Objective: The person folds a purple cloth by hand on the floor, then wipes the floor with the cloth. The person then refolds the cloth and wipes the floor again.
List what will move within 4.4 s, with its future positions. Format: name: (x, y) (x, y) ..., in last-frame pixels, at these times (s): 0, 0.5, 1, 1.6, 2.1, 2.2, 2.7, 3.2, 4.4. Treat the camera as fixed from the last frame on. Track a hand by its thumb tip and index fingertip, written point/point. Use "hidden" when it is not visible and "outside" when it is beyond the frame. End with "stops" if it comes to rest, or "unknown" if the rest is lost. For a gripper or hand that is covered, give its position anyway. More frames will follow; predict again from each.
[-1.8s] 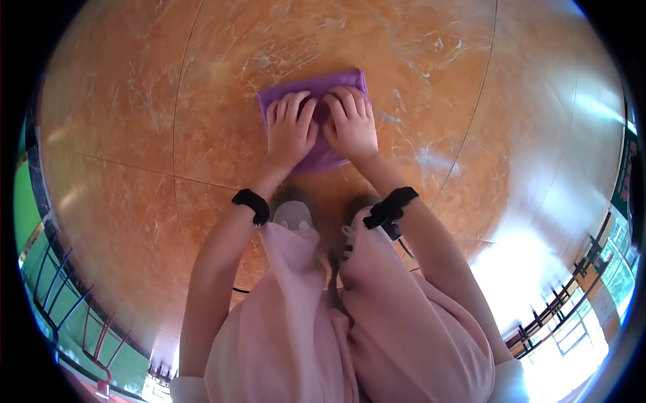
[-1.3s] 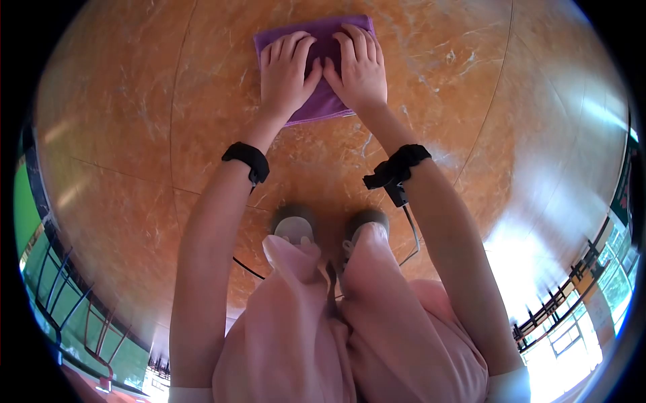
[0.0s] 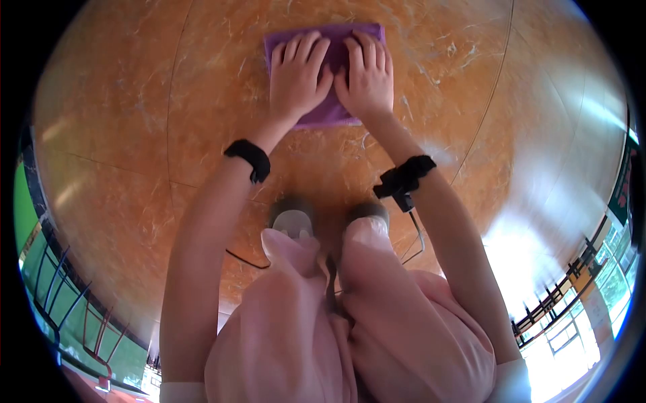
folded purple cloth: (326, 76) outside outside (297, 113) (239, 47) (266, 22) (502, 131) (476, 81) (443, 122)
left hand: (327, 62)/(328, 38) outside outside (264, 171)/(216, 125) (246, 183)/(207, 144) (247, 185)/(207, 144) (242, 179)/(207, 144) (216, 175)/(199, 147) (230, 172)/(240, 145)
right hand: (340, 66)/(348, 36) outside outside (308, 140)/(276, 114) (244, 56)/(219, 36) (276, 32)/(255, 5) (501, 119)/(515, 131) (458, 58)/(484, 61) (460, 176)/(459, 145)

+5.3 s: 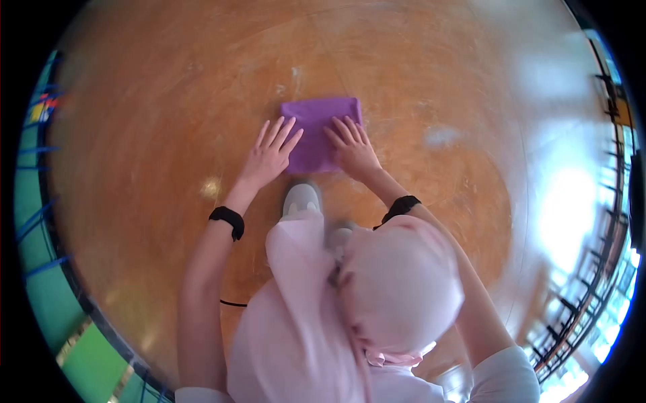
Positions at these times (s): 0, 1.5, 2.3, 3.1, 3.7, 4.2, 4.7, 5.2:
folded purple cloth: (322, 134) (315, 60) (325, 74) (490, 219) (483, 92) (281, 122) (315, 115) (313, 113)
left hand: (285, 150)/(299, 125) (312, 64)/(308, 41) (323, 82)/(320, 58) (274, 139)/(274, 107) (264, 134)/(265, 105) (265, 135)/(262, 107) (308, 123)/(306, 102) (307, 120)/(302, 95)
right hand: (335, 149)/(329, 123) (315, 66)/(313, 43) (323, 85)/(325, 61) (491, 211)/(496, 223) (479, 83)/(494, 88) (286, 136)/(274, 112) (318, 128)/(313, 100) (311, 120)/(310, 93)

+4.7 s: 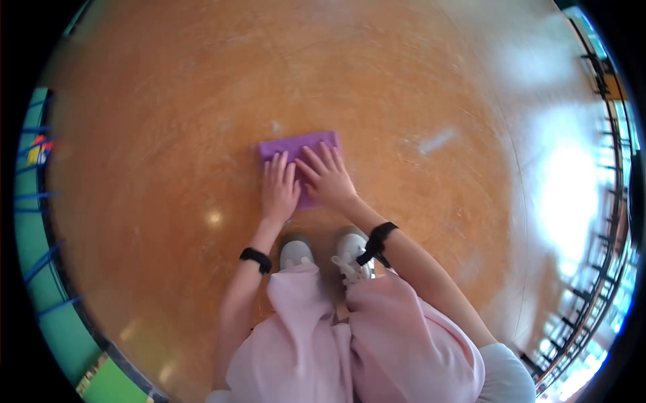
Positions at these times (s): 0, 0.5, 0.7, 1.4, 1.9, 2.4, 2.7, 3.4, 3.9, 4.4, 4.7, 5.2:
folded purple cloth: (302, 170) (300, 168) (296, 155) (280, 49) (288, 90) (297, 158) (298, 158) (297, 158) (298, 159) (278, 135) (277, 114) (276, 116)
left hand: (296, 178)/(291, 158) (294, 176)/(287, 151) (292, 164)/(283, 139) unknown
right hand: (306, 182)/(298, 156) (299, 175)/(294, 148) (296, 162)/(289, 135) (279, 51)/(276, 33) (286, 96)/(282, 72) (295, 166)/(288, 139) (293, 166)/(287, 139) (304, 176)/(288, 141) (318, 184)/(287, 142) (301, 158)/(266, 120) (302, 134)/(267, 97) (302, 141)/(268, 99)

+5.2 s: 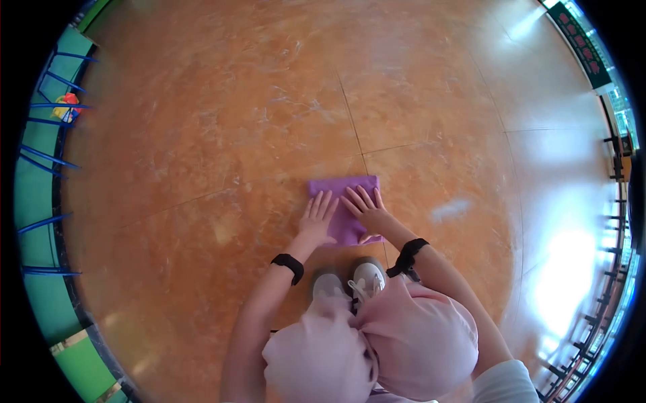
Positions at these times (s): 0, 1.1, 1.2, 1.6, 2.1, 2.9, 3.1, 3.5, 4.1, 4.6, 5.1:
folded purple cloth: (344, 211) (340, 182) (340, 182) (325, 158) (321, 150) (313, 124) (310, 119) (320, 100) (481, 202) (484, 191) (330, 99)
left hand: (333, 240)/(333, 195) (325, 210)/(330, 163) (324, 210)/(330, 163) (310, 187)/(313, 139) (308, 179)/(310, 132) (296, 154)/(302, 106) (294, 138)/(295, 102) (273, 129)/(274, 113) (282, 142)/(286, 132) (301, 135)/(305, 128) (300, 137)/(304, 128)
right hand: (362, 240)/(342, 195) (351, 211)/(337, 164) (349, 212)/(337, 163) (335, 187)/(321, 140) (334, 176)/(318, 134) (316, 150)/(309, 108) (311, 142)/(302, 108) (316, 114)/(303, 95) (478, 188)/(491, 194) (482, 172)/(496, 180) (314, 118)/(308, 98)

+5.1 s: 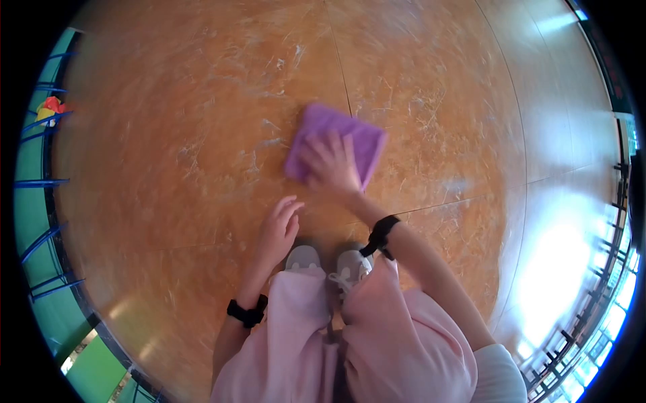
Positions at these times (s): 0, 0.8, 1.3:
folded purple cloth: (335, 149) (478, 219) hidden
left hand: (296, 215)/(301, 201) (304, 210)/(309, 196) (312, 207)/(318, 200)
right hand: (314, 175)/(308, 147) (473, 207)/(488, 202) unknown

